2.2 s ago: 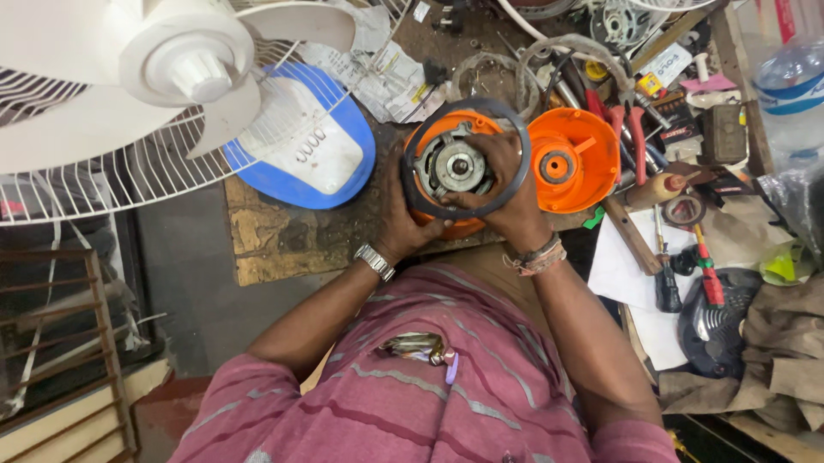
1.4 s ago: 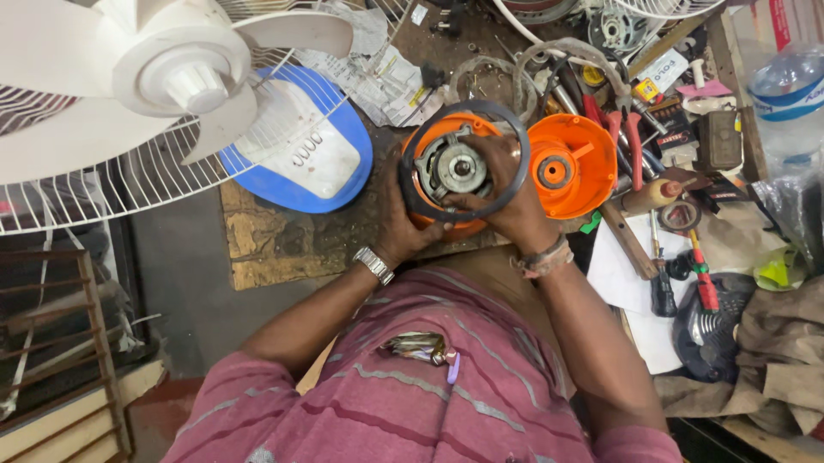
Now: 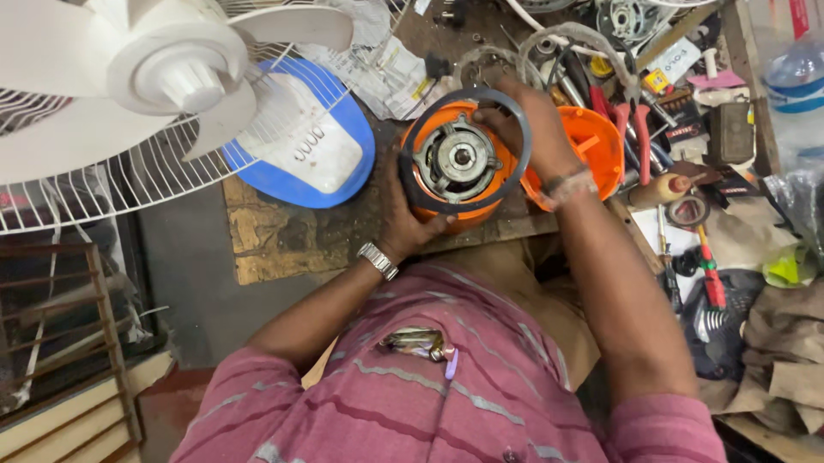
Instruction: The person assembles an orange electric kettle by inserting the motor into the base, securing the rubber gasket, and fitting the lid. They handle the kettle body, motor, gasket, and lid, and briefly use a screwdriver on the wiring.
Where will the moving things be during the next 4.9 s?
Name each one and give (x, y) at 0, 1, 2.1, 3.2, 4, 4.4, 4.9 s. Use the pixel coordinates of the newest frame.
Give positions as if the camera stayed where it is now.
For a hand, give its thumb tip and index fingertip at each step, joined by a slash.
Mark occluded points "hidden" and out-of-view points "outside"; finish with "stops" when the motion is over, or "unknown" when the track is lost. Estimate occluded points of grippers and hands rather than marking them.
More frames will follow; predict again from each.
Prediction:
orange appliance body with dark ring handle: (458, 167) (452, 162) (482, 75) (486, 72) (460, 179) (461, 168) (459, 164)
silver electric motor: (461, 157) (459, 98) hidden hidden (460, 152) (461, 145) (457, 141)
left hand: (456, 216)/(397, 151) (436, 160)/(389, 93) unknown
right hand: (479, 120)/(493, 107) (453, 160)/(483, 125) (507, 145)/(528, 112) (499, 167)/(534, 110) (491, 188)/(496, 136) (465, 179)/(440, 122) (465, 171)/(447, 126)

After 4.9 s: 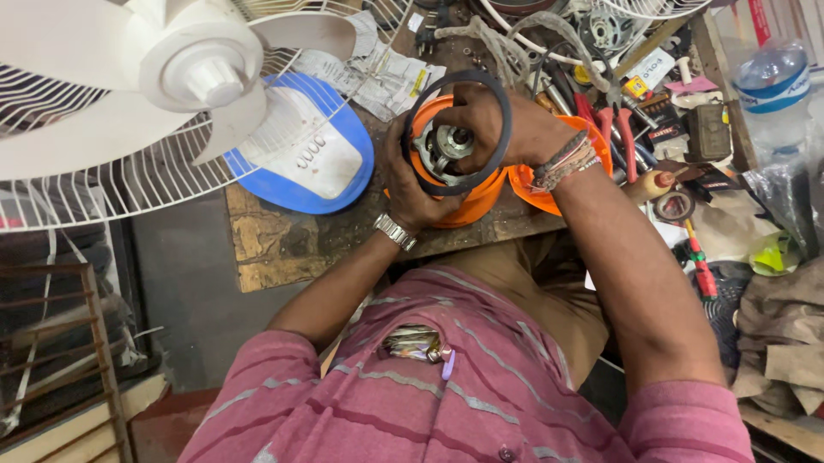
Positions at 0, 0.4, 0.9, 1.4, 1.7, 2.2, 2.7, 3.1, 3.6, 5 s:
orange appliance body with dark ring handle: (455, 161) (457, 152) (454, 154) (454, 150) (454, 151) (455, 147) (464, 147) (463, 151) (483, 114) (484, 116)
silver electric motor: (452, 139) (459, 132) (459, 138) (461, 133) (461, 134) (459, 132) (461, 127) (464, 123) (488, 67) (485, 67)
orange bowl-shaped lid: (577, 154) (577, 154) (577, 154) (577, 154) (577, 154) (577, 154) (577, 154) (577, 154) (577, 154) (675, 112)
small dark ring gasket: (554, 163) (554, 163) (554, 163) (554, 163) (554, 163) (554, 163) (554, 163) (554, 163) (554, 163) (672, 103)
left hand: (469, 184)/(398, 120) (470, 186)/(402, 120) (468, 182)/(403, 119) (468, 179)/(399, 119) (468, 181)/(402, 120) (469, 180)/(404, 115) (452, 191)/(406, 106) (458, 185)/(419, 87) (484, 107)/(466, 46) (472, 126)/(451, 33)
right hand: (461, 168)/(441, 124) (455, 151)/(463, 107) (460, 171)/(453, 110) (445, 155)/(470, 110) (443, 154)/(469, 112) (443, 157)/(468, 109) (502, 210)/(508, 204) (455, 228)/(459, 212) (464, 214)/(463, 200) (657, 131)/(684, 115)

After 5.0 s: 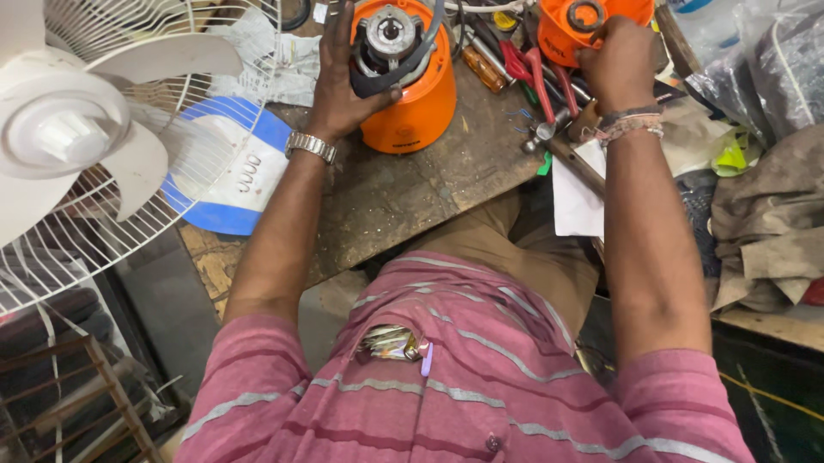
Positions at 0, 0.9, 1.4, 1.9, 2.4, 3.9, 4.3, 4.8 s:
orange appliance body with dark ring handle: (404, 84) (399, 86) (465, 126) (473, 132) (487, 140) (509, 125) (504, 121) (460, 134)
silver electric motor: (389, 33) (402, 43) (508, 112) (529, 123) (549, 131) (583, 125) (575, 123) (474, 116)
orange bowl-shaped lid: (590, 26) (585, 4) stops
grey power cord with plug: outside outside outside outside outside (426, 25) (415, 33) (415, 33)
left hand: (397, 97)/(343, 9) (332, 62)/(349, 66) (432, 135)/(398, 118) (453, 167)/(418, 139) (404, 141)/(397, 128) (413, 45)/(413, 46) (355, 9)/(357, 10) (404, 191)/(399, 180)
right hand: (581, 50)/(602, 26) (443, 71)/(446, 48) (528, 126)/(530, 92) (522, 171)/(558, 83) (523, 160)/(559, 98) (558, 155)/(603, 93) (544, 147)/(598, 92) (460, 146)/(494, 87)

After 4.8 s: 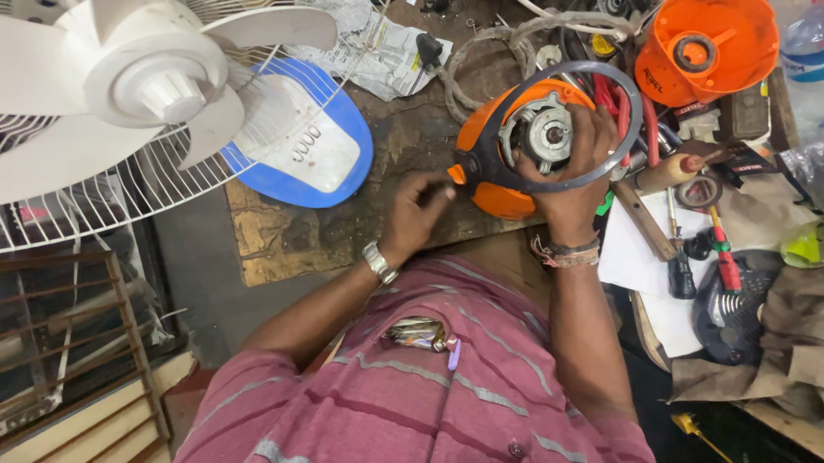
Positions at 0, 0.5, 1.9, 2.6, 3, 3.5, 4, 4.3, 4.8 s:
silver electric motor: (546, 134) (533, 119) (532, 105) (531, 106) (533, 102) (536, 99) (538, 109) (542, 108) (537, 116)
left hand: (448, 191)/(445, 179) (503, 237)/(495, 235) (539, 125)/(539, 72) (535, 128)/(536, 77) (536, 125)/(536, 72) (537, 125)/(534, 72) (537, 131)/(538, 79) (539, 130)/(537, 76) (533, 124)/(531, 80)
right hand: (519, 159)/(572, 107) (507, 254)/(512, 220) (571, 137)/(586, 122) (572, 122)/(574, 108) (575, 135)/(573, 118) (578, 124)/(585, 110) (570, 138)/(573, 123) (569, 129)/(582, 117) (565, 129)/(578, 112)

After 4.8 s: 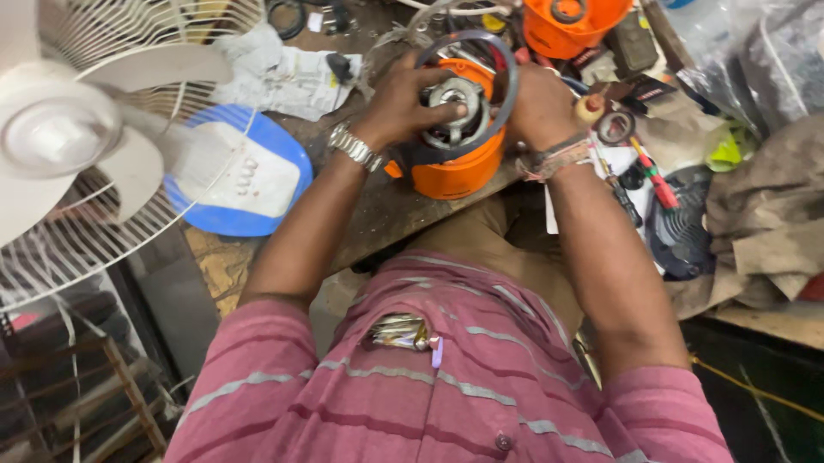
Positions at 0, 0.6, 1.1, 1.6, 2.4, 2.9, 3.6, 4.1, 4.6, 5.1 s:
orange appliance body with dark ring handle: (457, 131) (430, 127) (430, 127) (430, 127) (430, 127) (430, 127) (430, 127) (430, 127) (453, 126) (450, 128)
silver electric motor: (455, 107) (433, 108) (433, 108) (433, 108) (433, 108) (433, 108) (433, 108) (433, 108) (451, 104) (457, 101)
crumpled printed paper: (290, 77) (290, 77) (250, 45) (239, 46) (270, 56) stops
white table fan with blue base: (93, 152) (93, 152) (93, 152) (93, 152) (93, 152) (93, 152) (81, 162) (58, 182) (67, 144) (67, 144)
left hand: (460, 115)/(448, 75) (314, 125)/(305, 100) (238, 84)/(227, 73) (247, 87)/(232, 75) (373, 230)/(368, 220) (312, 235)/(287, 224) (207, 133)/(151, 151) (219, 149)/(166, 157) (438, 128)/(443, 95) (441, 135)/(457, 71)
right hand: (495, 111)/(501, 92) (511, 200)/(514, 193) (486, 223)/(486, 216) (487, 221)/(488, 214) (491, 215)/(490, 207) (489, 214)/(487, 207) (334, 196)/(324, 181) (358, 227)/(352, 214) (498, 182)/(499, 169) (489, 161)/(488, 153)

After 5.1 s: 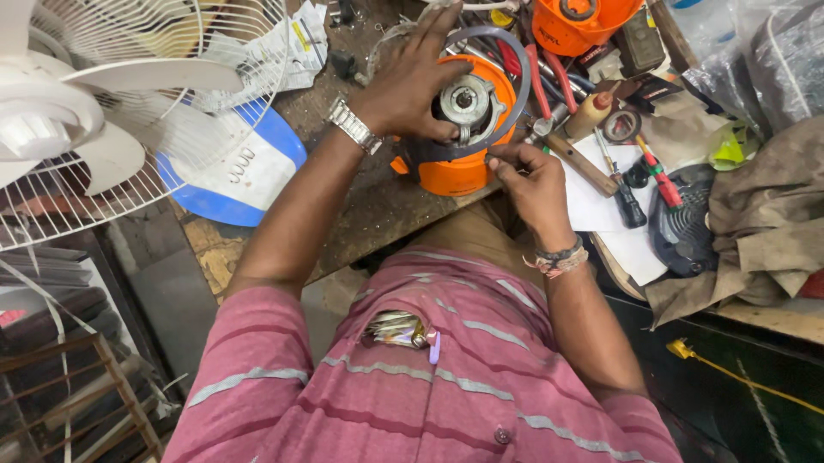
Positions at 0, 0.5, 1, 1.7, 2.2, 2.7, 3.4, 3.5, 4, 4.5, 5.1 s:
orange bowl-shaped lid: (583, 19) (583, 19) (583, 19) (583, 19) (583, 19) (583, 19) (583, 19) (583, 19) (583, 19) outside outside
small dark ring gasket: (578, 6) (578, 6) (578, 6) (578, 6) (578, 6) (578, 6) (578, 6) (578, 6) (578, 6) (577, 5) (468, 16)
left hand: (447, 135)/(464, 72) (446, 135)/(472, 75) (447, 122)/(487, 60) (442, 122)/(468, 61) (441, 121)/(465, 60) (442, 122)/(465, 57) (443, 129)/(471, 70) (446, 125)/(464, 60) (427, 128)/(387, 73) (416, 157)/(374, 117) (425, 13)/outside
right hand: (494, 163)/(493, 154) (492, 155)/(491, 150) (483, 153)/(494, 126) (468, 158)/(475, 151) (462, 151)/(482, 143) (488, 143)/(492, 139) (504, 129)/(518, 103) (500, 129)/(514, 93) (458, 138)/(472, 75) (575, 41)/(576, 34) (500, 66)/(502, 39)

